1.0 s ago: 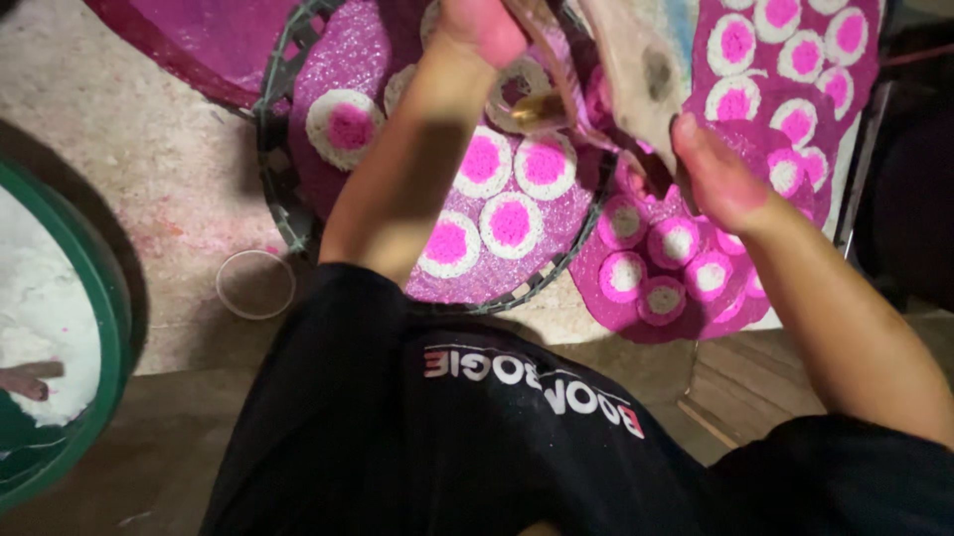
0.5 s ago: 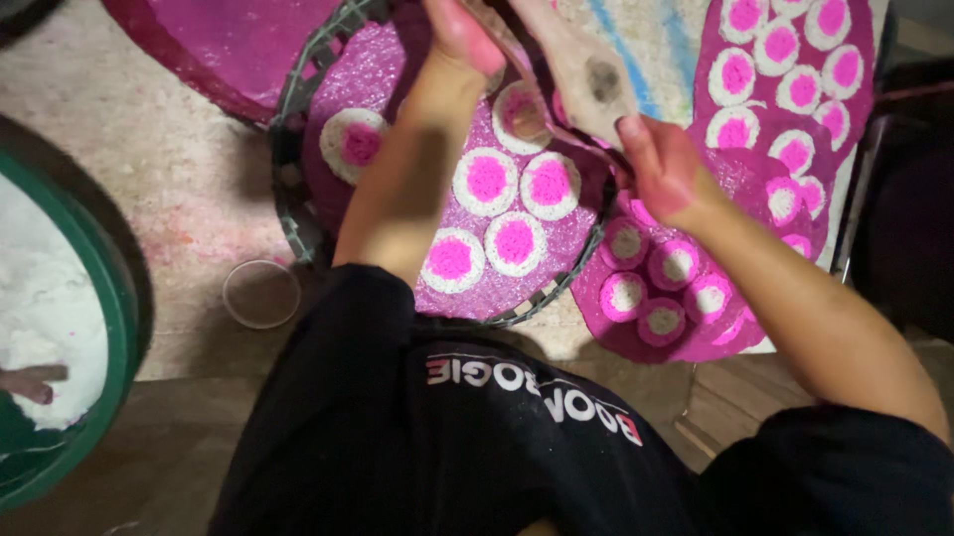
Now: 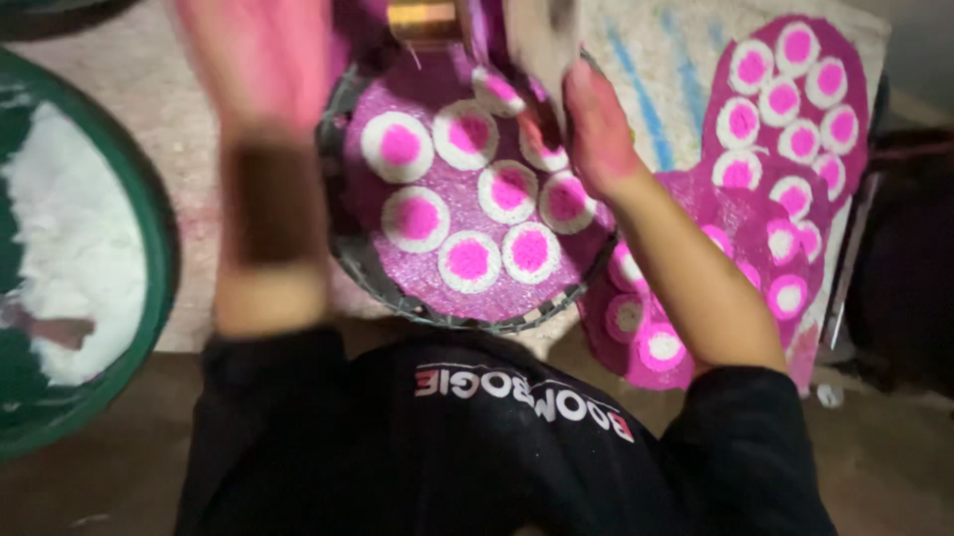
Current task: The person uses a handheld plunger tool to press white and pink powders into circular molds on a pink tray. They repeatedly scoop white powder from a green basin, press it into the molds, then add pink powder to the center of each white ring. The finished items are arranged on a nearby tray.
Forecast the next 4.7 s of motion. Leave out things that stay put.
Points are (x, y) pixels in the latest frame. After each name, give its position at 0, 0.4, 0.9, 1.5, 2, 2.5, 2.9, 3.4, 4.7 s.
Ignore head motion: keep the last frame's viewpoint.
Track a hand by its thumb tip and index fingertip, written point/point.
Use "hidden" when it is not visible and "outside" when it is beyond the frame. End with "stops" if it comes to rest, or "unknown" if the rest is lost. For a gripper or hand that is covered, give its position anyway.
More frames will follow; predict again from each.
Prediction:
wooden plunger press with brass tube and pink plunger: (499, 30) outside outside stops
round pink mat with nine pink-centered white cakes: (477, 186) (477, 186) (477, 186) (477, 186) (497, 192) (538, 196) (780, 174) (731, 151) hidden
right hand: (579, 69)/(531, 99) outside/(310, 19) (547, 58)/(545, 46) (622, 218)/(628, 191) (625, 189)/(635, 186) (647, 177)/(656, 170) (926, 187)/(940, 187) (881, 184)/(911, 171) (606, 448)/(632, 428)

